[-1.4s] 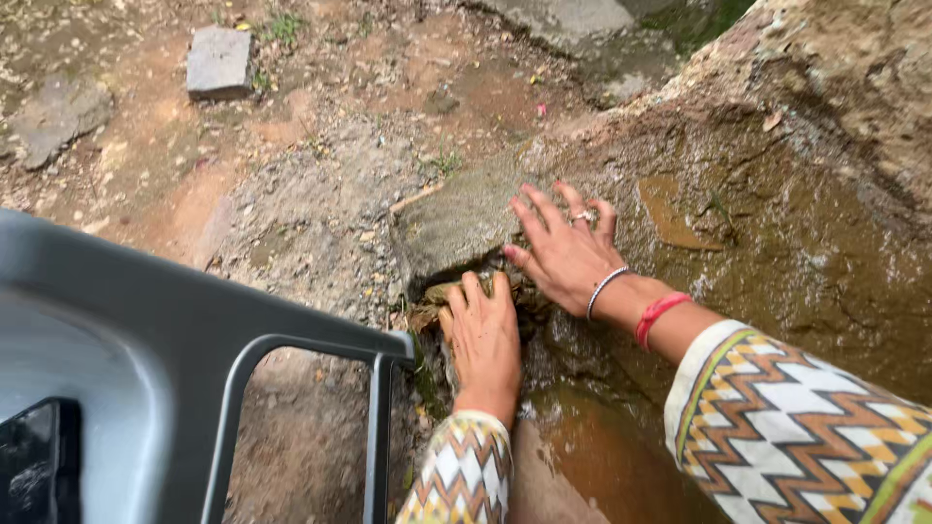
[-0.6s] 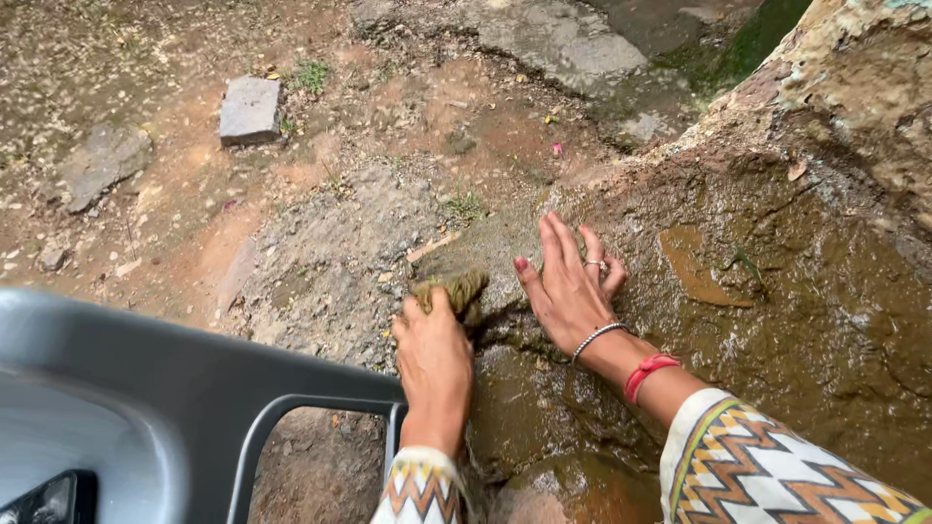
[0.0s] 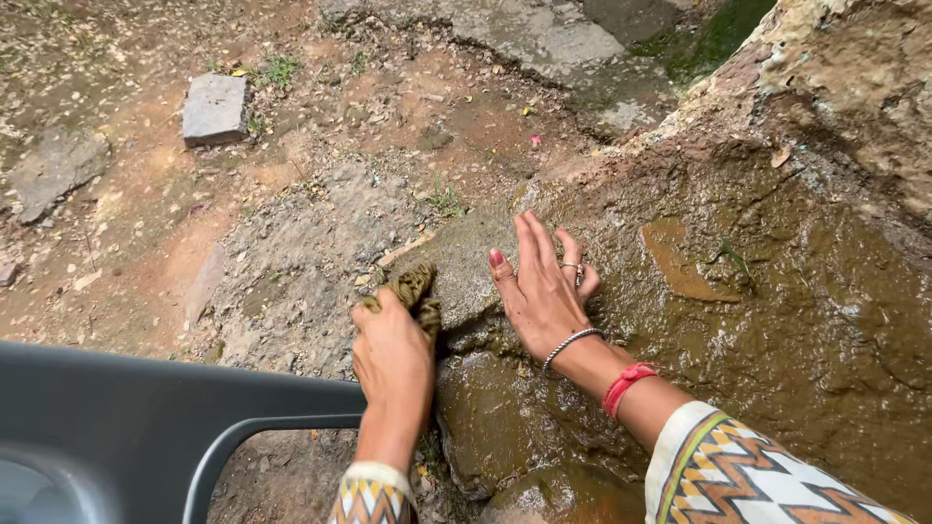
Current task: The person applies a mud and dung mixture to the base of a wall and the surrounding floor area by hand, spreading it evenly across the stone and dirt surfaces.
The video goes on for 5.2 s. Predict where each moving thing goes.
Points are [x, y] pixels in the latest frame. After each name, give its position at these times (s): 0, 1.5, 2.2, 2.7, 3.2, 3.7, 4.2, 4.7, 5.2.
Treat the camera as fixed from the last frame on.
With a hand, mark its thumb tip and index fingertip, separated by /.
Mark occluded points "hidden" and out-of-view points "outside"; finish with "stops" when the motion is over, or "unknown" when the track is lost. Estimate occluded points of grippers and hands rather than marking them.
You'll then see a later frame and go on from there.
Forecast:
mud-soaked cloth rag: [409, 294] [404, 262] [370, 259] [588, 341] [549, 369] [513, 394] [481, 417] [453, 415] [466, 381]
left hand: [398, 320]/[384, 304] [421, 277]/[386, 253] [373, 279]/[354, 252] [591, 384]/[611, 353] [546, 267]/[548, 227] [604, 484]/[637, 442] [466, 464]/[468, 437] [479, 410]/[485, 354] [522, 372]/[516, 326]
right hand: [497, 260]/[524, 223] [550, 188]/[578, 163] [540, 212]/[564, 175] [528, 191]/[553, 142] [523, 218]/[543, 169] [486, 235]/[509, 183] [487, 276]/[506, 227] [448, 291]/[461, 238] [453, 284]/[469, 231]

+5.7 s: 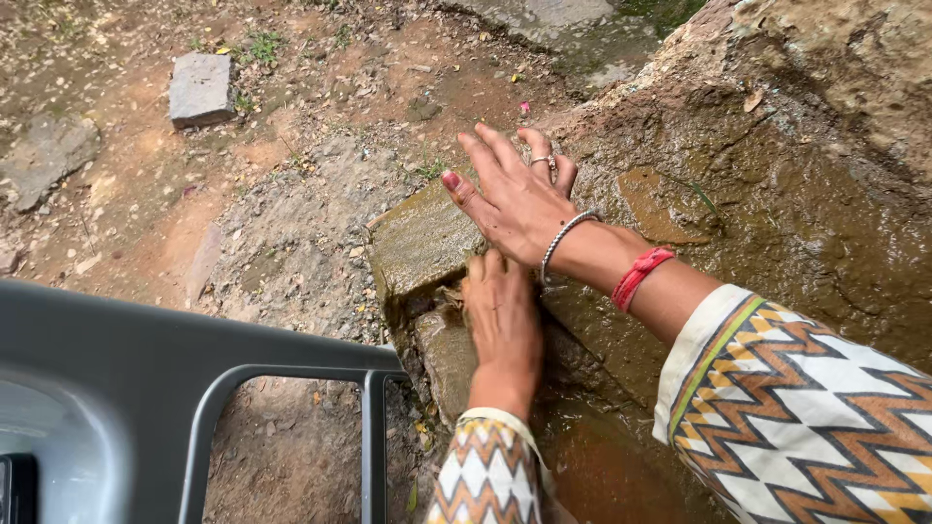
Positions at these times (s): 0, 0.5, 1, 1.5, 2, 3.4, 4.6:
mud-soaked cloth rag: [454, 301] [458, 318] [462, 335] [557, 399] [587, 315] [615, 140] [711, 279]
left hand: [505, 308]/[512, 260] [505, 311]/[527, 271] [483, 375]/[483, 342] [596, 468]/[604, 421] [604, 374]/[641, 333] [618, 174]/[649, 157] [722, 327]/[747, 315]
right hand: [444, 183]/[465, 136] [448, 199]/[466, 156] [461, 225]/[474, 180] [490, 218]/[499, 174] [598, 197]/[608, 159] [648, 141]/[667, 117] [718, 148]/[740, 137]

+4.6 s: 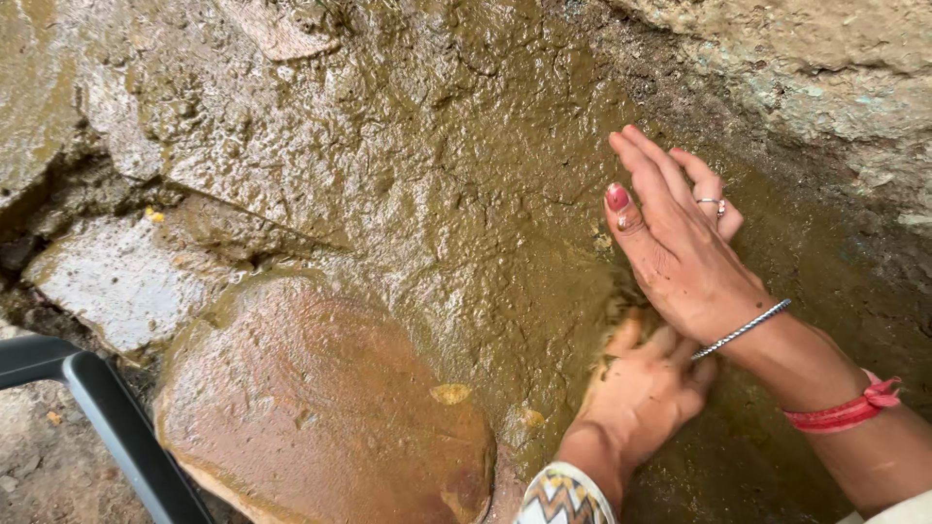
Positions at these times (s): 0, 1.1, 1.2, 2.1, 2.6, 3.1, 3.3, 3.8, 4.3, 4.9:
mud-soaked cloth rag: [626, 310] outside outside [572, 257] outside outside outside outside outside [482, 218]
left hand: [662, 376]/[681, 348] [356, 46]/[366, 7] [365, 45]/[371, 3] [604, 322]/[614, 275] outside outside outside outside outside [519, 225]/[480, 194]
right hand: [609, 201]/[615, 145] [683, 163]/[704, 109] [671, 156]/[692, 102] outside outside unknown

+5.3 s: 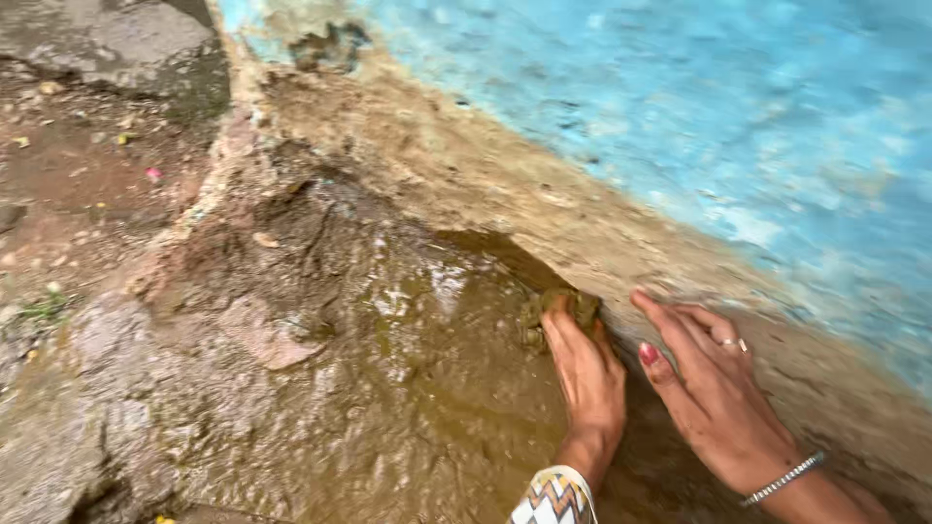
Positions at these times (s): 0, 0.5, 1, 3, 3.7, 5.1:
mud-soaked cloth rag: [562, 310] [378, 230] [295, 167] [567, 235] [607, 270] [611, 364]
left hand: [582, 322]/[547, 284] [427, 229]/[388, 207] [321, 199]/[267, 160] [582, 262]/[554, 240] [631, 282]/[613, 275] [621, 398]/[614, 381]
right hand: [644, 353]/[640, 294] [476, 277]/[465, 216] [520, 282]/[497, 221] [596, 218]/[584, 138] [585, 194]/[568, 123] [514, 231]/[500, 185]

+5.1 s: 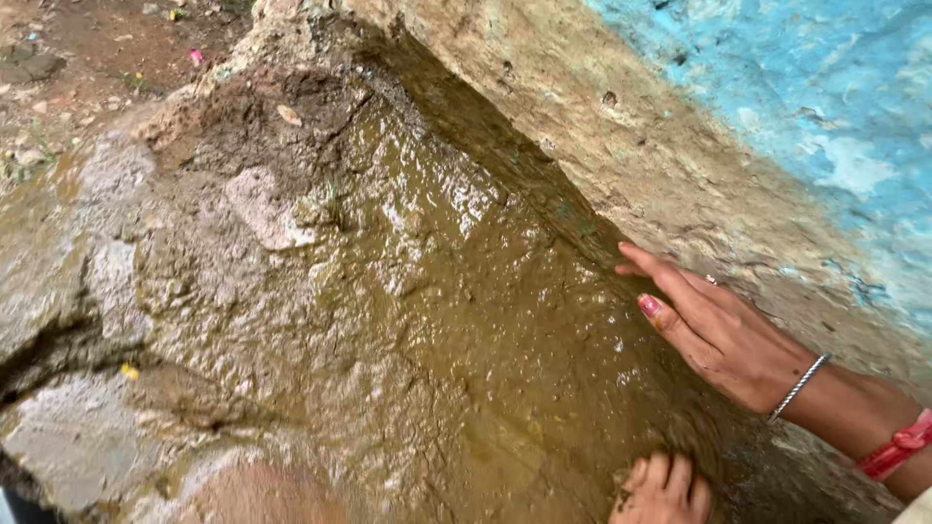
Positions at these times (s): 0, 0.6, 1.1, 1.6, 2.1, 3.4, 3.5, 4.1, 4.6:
mud-soaked cloth rag: [670, 442] [761, 361] [652, 221] [699, 238] hidden [763, 351] [726, 322] [795, 381] outside
left hand: [677, 485]/[671, 463] [764, 360]/[712, 332] [693, 237]/[639, 209] [710, 254]/[687, 241] [800, 449]/[809, 409] [775, 369]/[753, 352] [736, 333]/[718, 323] [768, 445]/[829, 443] outside
right hand: [642, 301]/[618, 237] [790, 255]/[741, 201] [790, 279]/[740, 215] [854, 347]/[805, 277] [846, 352]/[794, 288] [896, 366]/[848, 297] [894, 366]/[848, 298] outside/[922, 355] outside

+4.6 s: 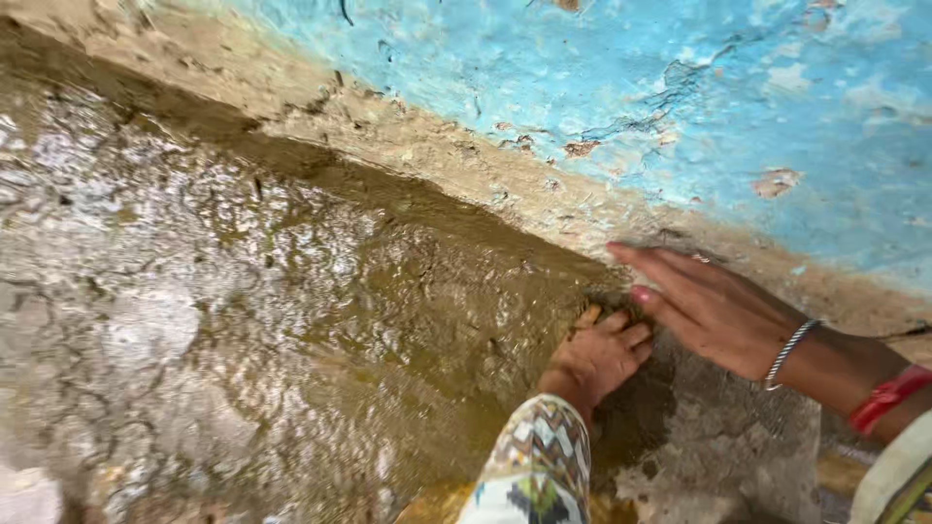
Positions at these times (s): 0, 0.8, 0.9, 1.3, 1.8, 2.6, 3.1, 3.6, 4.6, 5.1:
mud-soaked cloth rag: [604, 307] [656, 307] [612, 294] [549, 240] [463, 166] [653, 392] [611, 446] [596, 506] [481, 345] [336, 279]
left hand: [619, 371]/[647, 352] [625, 347]/[670, 340] [574, 314]/[619, 308] [627, 311]/[648, 313] [466, 191]/[496, 201] [635, 442]/[642, 422] [608, 512]/[633, 480] outside [488, 382]/[483, 362] [316, 328]/[323, 310]
right hand: [635, 296]/[605, 242] [751, 281]/[733, 234] [763, 292]/[739, 236] [726, 259]/[708, 213] [717, 281]/[703, 227] [718, 345]/[699, 303] [695, 382]/[670, 341] [659, 341]/[653, 304] [596, 348]/[589, 306] [589, 357]/[576, 315]

